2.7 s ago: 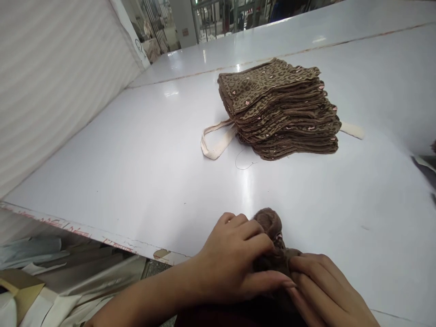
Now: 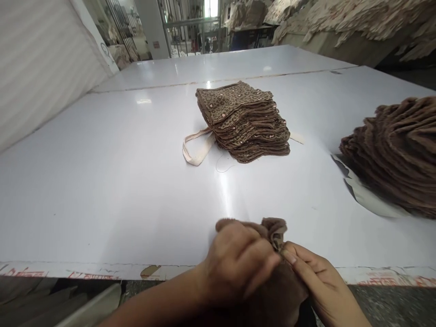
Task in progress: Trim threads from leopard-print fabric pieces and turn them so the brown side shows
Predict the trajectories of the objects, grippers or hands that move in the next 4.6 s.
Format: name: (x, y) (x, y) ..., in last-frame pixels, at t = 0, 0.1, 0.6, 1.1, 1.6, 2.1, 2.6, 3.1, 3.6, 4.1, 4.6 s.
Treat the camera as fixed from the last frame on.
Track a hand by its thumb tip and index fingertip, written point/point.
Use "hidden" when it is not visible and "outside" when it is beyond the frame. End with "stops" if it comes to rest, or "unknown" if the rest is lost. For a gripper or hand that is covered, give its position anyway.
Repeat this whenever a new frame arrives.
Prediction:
brown and leopard-print fabric piece: (272, 277) (277, 277) (267, 269) (261, 269) (258, 254) (263, 258) (266, 262) (252, 240) (267, 267) (258, 267) (256, 266)
left hand: (269, 252)/(268, 248) (278, 261)/(275, 256) (259, 243)/(263, 250) (256, 240)/(258, 250) (255, 238)/(251, 251) (258, 245)/(256, 249) (259, 239)/(255, 248) (248, 226)/(246, 236) (262, 245)/(258, 243) (261, 256)/(260, 259) (254, 240)/(253, 245)
right hand: (282, 248)/(295, 275) (282, 251)/(291, 276) (270, 262)/(281, 284) (277, 267)/(288, 289) (265, 250)/(260, 242) (272, 244)/(269, 256) (277, 263)/(274, 273) (251, 247)/(257, 251) (269, 248)/(280, 270) (267, 263)/(281, 284) (266, 268)/(276, 284)

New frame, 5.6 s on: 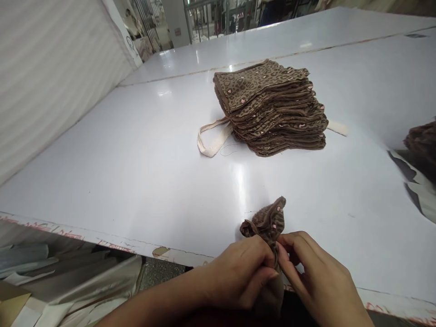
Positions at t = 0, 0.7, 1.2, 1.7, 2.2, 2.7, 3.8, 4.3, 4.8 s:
brown and leopard-print fabric piece: (270, 250) (272, 254) (264, 262) (269, 261) (262, 254) (261, 258) (279, 262) (275, 257) (271, 255)
left hand: (269, 274)/(267, 274) (272, 256)/(259, 242) (254, 253)/(264, 259) (257, 265)/(263, 275) (274, 261)/(261, 233) (261, 232)/(268, 236) (268, 245)/(264, 255) (268, 247)/(260, 255) (257, 234)/(248, 248)
right hand: (280, 248)/(276, 249) (292, 247)/(287, 239) (280, 252)/(272, 239) (278, 250)/(273, 245) (277, 243)/(277, 238) (284, 239)/(283, 233) (283, 237)/(279, 235) (286, 246)/(278, 239) (340, 224)/(331, 219)

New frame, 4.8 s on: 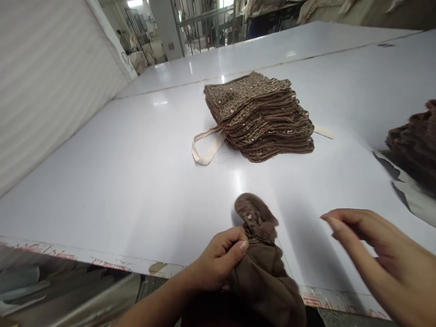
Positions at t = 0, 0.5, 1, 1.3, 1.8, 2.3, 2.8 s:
brown and leopard-print fabric piece: (264, 263) (263, 260) (259, 265) (258, 265) (295, 292) (257, 255) (278, 262)
left hand: (249, 242)/(242, 257) (257, 242)/(252, 250) (263, 258)/(269, 249) (260, 258)/(266, 247) (273, 302)/(286, 294) (254, 252)/(259, 241) (275, 264)/(265, 272)
right hand: (327, 228)/(320, 223) (273, 252)/(270, 241) (284, 237)/(281, 244) (283, 253)/(280, 245) (298, 232)/(296, 229) (280, 244)/(276, 238) (291, 226)/(291, 244)

